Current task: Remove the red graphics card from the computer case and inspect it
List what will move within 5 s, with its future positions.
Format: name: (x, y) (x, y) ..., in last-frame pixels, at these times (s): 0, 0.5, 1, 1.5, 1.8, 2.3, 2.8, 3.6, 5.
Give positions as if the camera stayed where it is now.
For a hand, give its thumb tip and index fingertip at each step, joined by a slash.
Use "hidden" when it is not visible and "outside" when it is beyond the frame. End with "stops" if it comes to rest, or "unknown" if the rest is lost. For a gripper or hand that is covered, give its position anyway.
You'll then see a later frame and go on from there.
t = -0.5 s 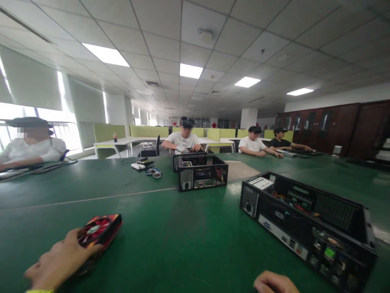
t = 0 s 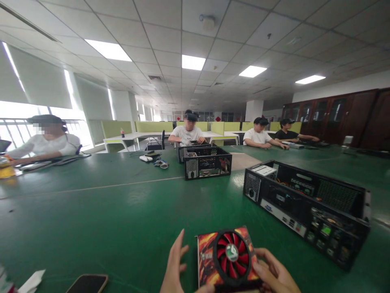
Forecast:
red graphics card: hidden (223, 262) (225, 266) (216, 251) (220, 263) (220, 262) (219, 259) (219, 258) (220, 262)
left hand: (205, 286)/(183, 234) (198, 277)/(204, 263) (199, 289)/(200, 259) (199, 274)/(199, 263) outside/(195, 259) (201, 287)/(202, 257) (203, 290)/(202, 259) (204, 292)/(204, 258) outside/(202, 260)

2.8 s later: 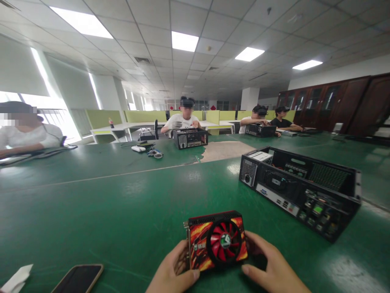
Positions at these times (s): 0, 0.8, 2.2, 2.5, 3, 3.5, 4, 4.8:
left hand: (202, 272)/(200, 243) (203, 274)/(202, 241) (200, 280)/(200, 244) stops
right hand: (245, 262)/(241, 236) (259, 231)/(260, 209) (251, 243)/(249, 208) (247, 241)/(244, 207) (247, 240)/(244, 206) (247, 241)/(241, 212) (246, 243)/(241, 210) (247, 251)/(241, 213)

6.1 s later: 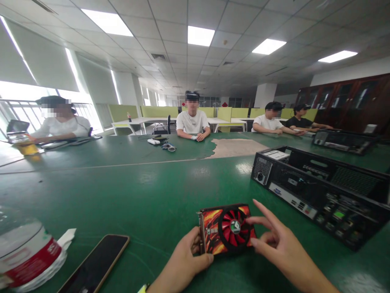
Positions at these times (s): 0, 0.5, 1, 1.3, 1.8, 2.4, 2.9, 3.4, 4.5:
left hand: (215, 261)/(215, 233) (217, 261)/(216, 233) (217, 260)/(215, 233) (216, 261)/(214, 234) (216, 259)/(214, 232) (216, 259)/(213, 235) (215, 259)/(213, 235) (213, 257)/(213, 233) (215, 251)/(213, 232)
right hand: (255, 234)/(256, 205) (257, 228)/(259, 207) (258, 246)/(252, 214) (259, 248)/(252, 213) (258, 238)/(253, 210) (259, 239)/(252, 209) (259, 246)/(252, 207) (256, 241)/(250, 205) (260, 231)/(258, 218)

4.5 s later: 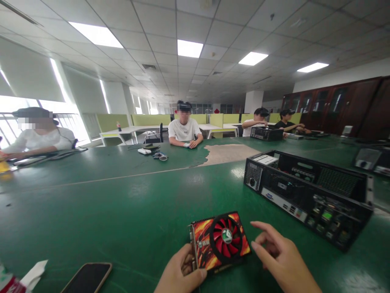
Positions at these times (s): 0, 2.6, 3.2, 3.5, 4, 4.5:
red graphics card: (219, 242) (101, 216) stops
black computer case with teal fan: (307, 197) (271, 238) (273, 233) stops
left hand: (207, 271)/(206, 248) (239, 207)/(230, 209) (252, 223)/(253, 221) (246, 222)/(249, 220) unknown
right hand: (254, 243)/(252, 227) (278, 224)/(272, 226) (276, 230)/(268, 227) (273, 226)/(270, 226) (271, 215)/(261, 210) (273, 226)/(264, 216)

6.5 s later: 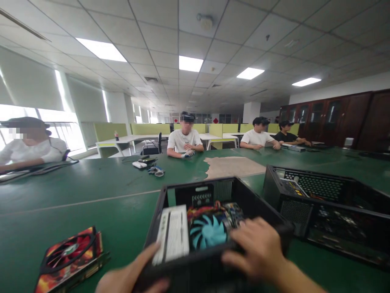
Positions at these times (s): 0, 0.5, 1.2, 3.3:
black computer case with teal fan: (213, 228) (209, 166) stops
black computer case with dark fan: (329, 210) (345, 215) (263, 265) (263, 265)
right hand: (223, 241)/(223, 228) (315, 195)/(320, 203) (258, 282)/(257, 280) (256, 253)/(246, 245)

